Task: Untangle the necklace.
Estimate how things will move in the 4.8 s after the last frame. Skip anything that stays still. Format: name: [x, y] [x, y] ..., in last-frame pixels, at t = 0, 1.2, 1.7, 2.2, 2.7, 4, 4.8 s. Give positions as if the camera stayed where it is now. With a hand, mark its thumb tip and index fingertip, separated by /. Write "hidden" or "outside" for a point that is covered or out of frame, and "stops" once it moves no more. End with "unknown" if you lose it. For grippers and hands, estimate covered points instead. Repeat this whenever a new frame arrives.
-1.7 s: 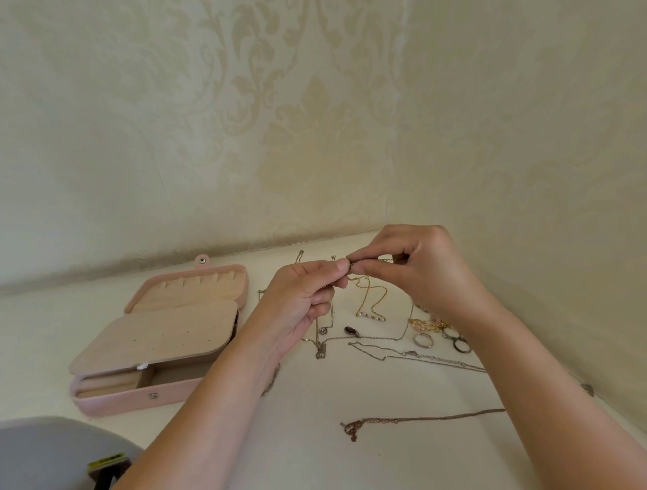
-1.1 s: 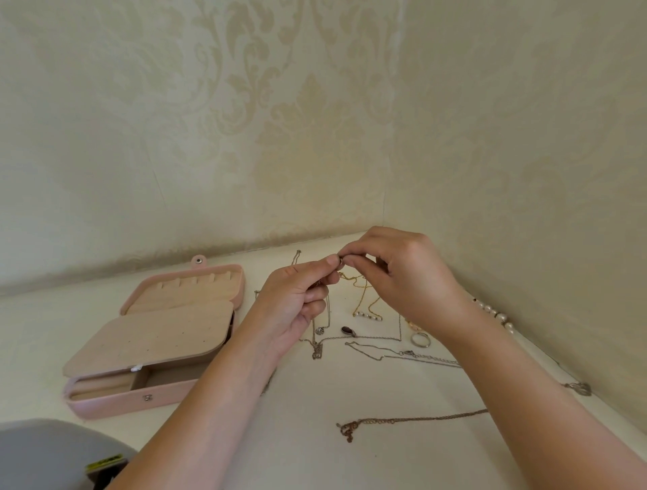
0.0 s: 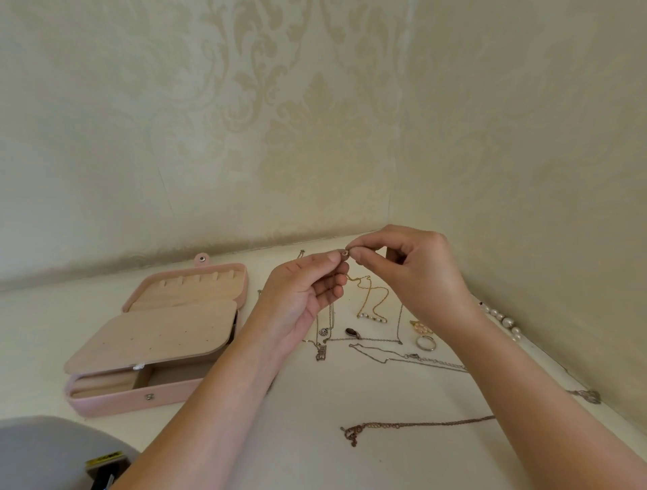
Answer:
thin necklace with dark oval pendant: [345, 256] [346, 261] [356, 242] [352, 257] [354, 262] stops
left hand: [342, 256]/[349, 257] [344, 256]/[349, 268] [336, 251]/[347, 250] [345, 259]/[353, 263] [349, 264]/[359, 265] [348, 268]/[355, 269] [350, 268]/[360, 266]
right hand: [352, 250]/[346, 251] [352, 256]/[347, 260] [362, 238]/[354, 240] [361, 249]/[353, 257] [362, 254]/[355, 259] [360, 257]/[354, 266] [361, 258]/[355, 265]

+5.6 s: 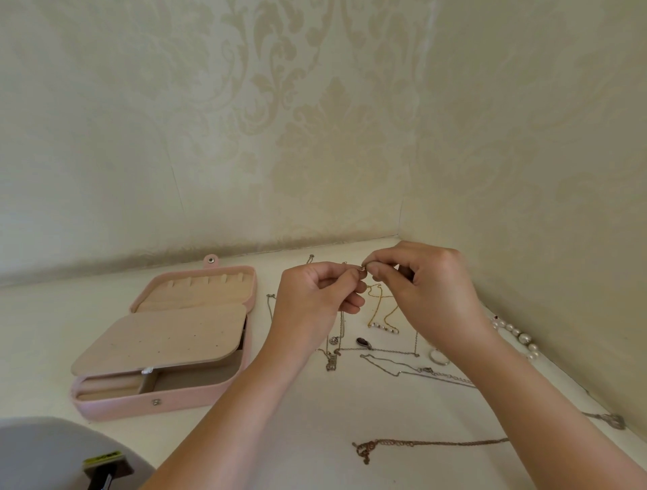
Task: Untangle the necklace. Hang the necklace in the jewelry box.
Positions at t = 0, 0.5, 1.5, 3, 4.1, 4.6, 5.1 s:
pink jewelry box: [166, 343] [166, 343] [166, 343] [180, 337] [181, 323] stops
thin necklace with dark oval pendant: [364, 269] [366, 276] [362, 274] [295, 194] [104, 203] [108, 242] [128, 263]
left hand: [354, 273]/[367, 275] [362, 277]/[371, 281] [358, 280]/[363, 285] [164, 284]/[165, 278] [158, 290]/[152, 288] stops
right hand: [373, 264]/[364, 273] [375, 270]/[367, 279] [371, 265]/[364, 277] [263, 66]/[261, 78] [65, 112]/[62, 103] [95, 199]/[87, 193] [123, 239]/[117, 238]

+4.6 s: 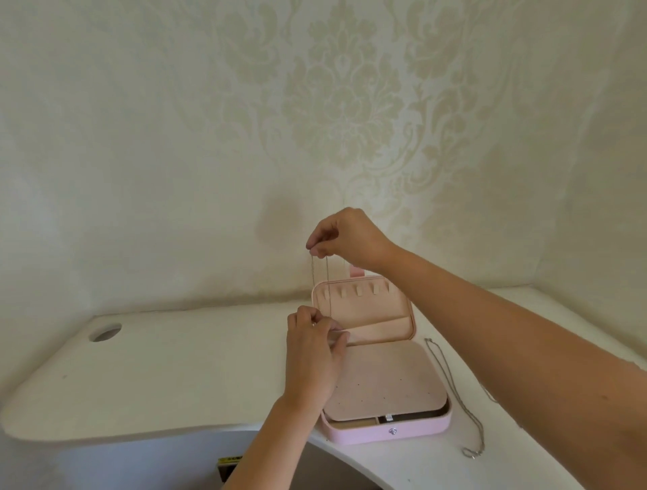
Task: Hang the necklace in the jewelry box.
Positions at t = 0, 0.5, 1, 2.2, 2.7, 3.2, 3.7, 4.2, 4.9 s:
thin necklace with dark oval pendant: [323, 288] [327, 304] [326, 301] stops
silver necklace with square pendant: [482, 363] [482, 363] [482, 363] [482, 363] [482, 363] [482, 361] [460, 260] [384, 192] [371, 194]
left hand: [346, 330]/[340, 327] [346, 330]/[339, 327] [346, 330]/[339, 325] [352, 337]/[342, 332] [354, 335]/[342, 335] [358, 331]/[347, 332] [353, 335]/[341, 332] [353, 343]/[342, 341] [355, 343]/[342, 338]
right hand: [316, 253]/[311, 249] [323, 284]/[319, 283] [320, 286]/[324, 284] [437, 267]/[431, 268] [449, 306]/[457, 302] [448, 288]/[454, 292] [428, 181]/[423, 181] [371, 116]/[364, 111] [354, 100]/[345, 98]

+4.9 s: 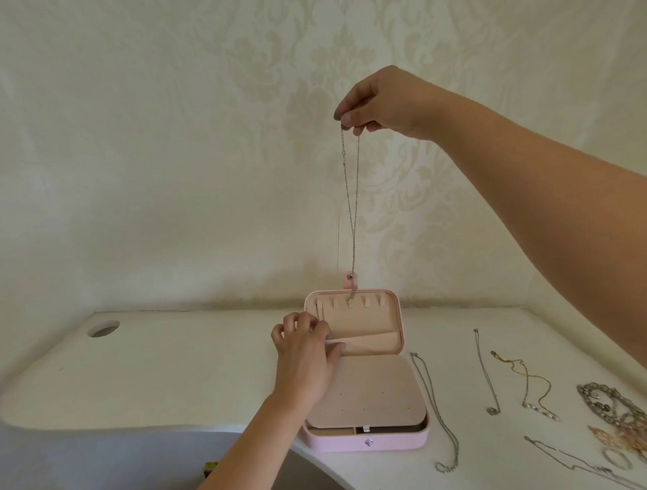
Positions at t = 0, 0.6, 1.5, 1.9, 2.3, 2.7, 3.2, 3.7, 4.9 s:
silver necklace with square pendant: [352, 212] [344, 251] [334, 303] [334, 320] [335, 320] [335, 321] [332, 318] [334, 319] [324, 319]
left hand: [340, 353]/[328, 347] [340, 350]/[327, 346] [338, 346]/[327, 344] [339, 347]/[327, 343] [338, 349]/[327, 343] [335, 346]/[326, 342] [335, 344]/[325, 342] [335, 343]/[325, 339] [336, 336]/[323, 335]
right hand: [347, 123]/[339, 120] [340, 175]/[334, 168] [330, 264]/[330, 258] [330, 299]/[329, 296] [333, 294]/[332, 299] [332, 296]/[333, 298] [330, 290]/[330, 294] [328, 306]/[328, 291] [322, 304]/[320, 306]

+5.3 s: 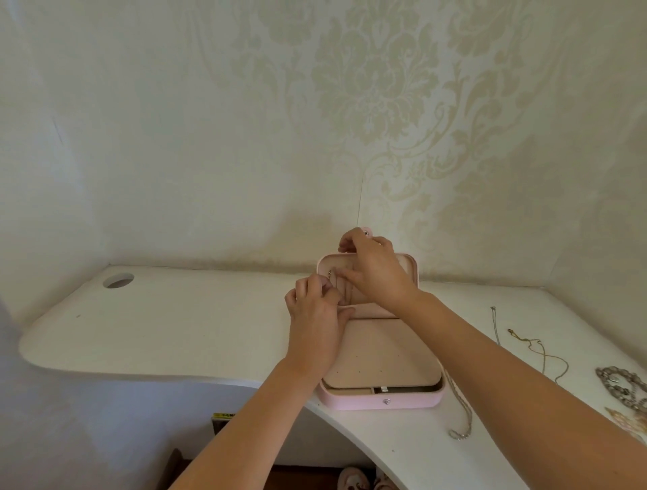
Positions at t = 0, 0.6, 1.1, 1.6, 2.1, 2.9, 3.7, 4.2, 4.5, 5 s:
pink jewelry box: [375, 333] [377, 334] [374, 334] [378, 345] [382, 342] stops
silver necklace with square pendant: [346, 290] [353, 283] [359, 282] stops
plain silver chain necklace: [462, 402] [462, 402] [462, 402] [485, 391] [555, 284] [435, 237] [390, 282] [380, 290] stops
left hand: [349, 312]/[338, 306] [347, 315]/[345, 309] [349, 310]/[349, 305] [351, 307]/[365, 301] [385, 315]/[365, 313] [382, 314]/[364, 314] [382, 309]/[365, 309] [378, 312]/[361, 320] [376, 311]/[361, 317] [372, 314]/[360, 318]
right hand: [335, 267]/[339, 246] [337, 267]/[336, 254] [446, 317]/[436, 306] [430, 322]/[438, 325] [448, 232]/[446, 227] [407, 180]/[398, 171] [384, 247]/[382, 246] [378, 266]/[377, 266] [381, 262]/[377, 266] [376, 260]/[373, 263]

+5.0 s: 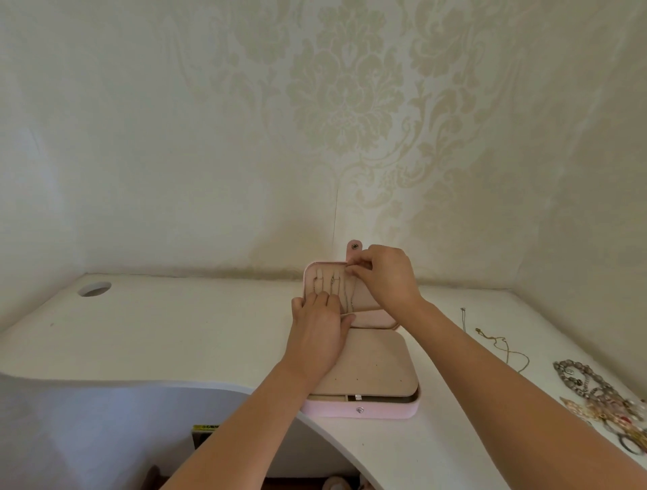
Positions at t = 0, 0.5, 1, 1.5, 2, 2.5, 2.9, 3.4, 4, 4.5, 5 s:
pink jewelry box: [359, 341] [359, 342] [358, 341] [358, 341] [357, 341] [355, 341] [356, 341] [355, 340] [354, 339] [359, 354] [360, 357]
silver necklace with round pendant: [463, 320] [463, 320] [463, 320] [463, 320] [463, 320] [463, 320] [463, 320] [463, 320] [463, 320] [489, 383] [494, 376]
left hand: [348, 316]/[335, 320] [350, 318]/[337, 319] [350, 319]/[337, 322] [349, 312]/[346, 314] [348, 317]/[347, 316] [346, 319]/[343, 318] [345, 320]/[341, 318] [345, 319]/[341, 317] [345, 320]/[339, 316] [355, 325]/[358, 314] [484, 415]/[470, 399]
right hand: [350, 264]/[348, 267] [352, 271]/[356, 255] [345, 277]/[346, 251] [441, 262]/[431, 261] [462, 312]/[463, 307] [475, 375]/[472, 364] [482, 392]/[473, 385] [485, 420]/[462, 399] [492, 418]/[466, 398] [459, 426]/[458, 419] [466, 401]/[464, 401]

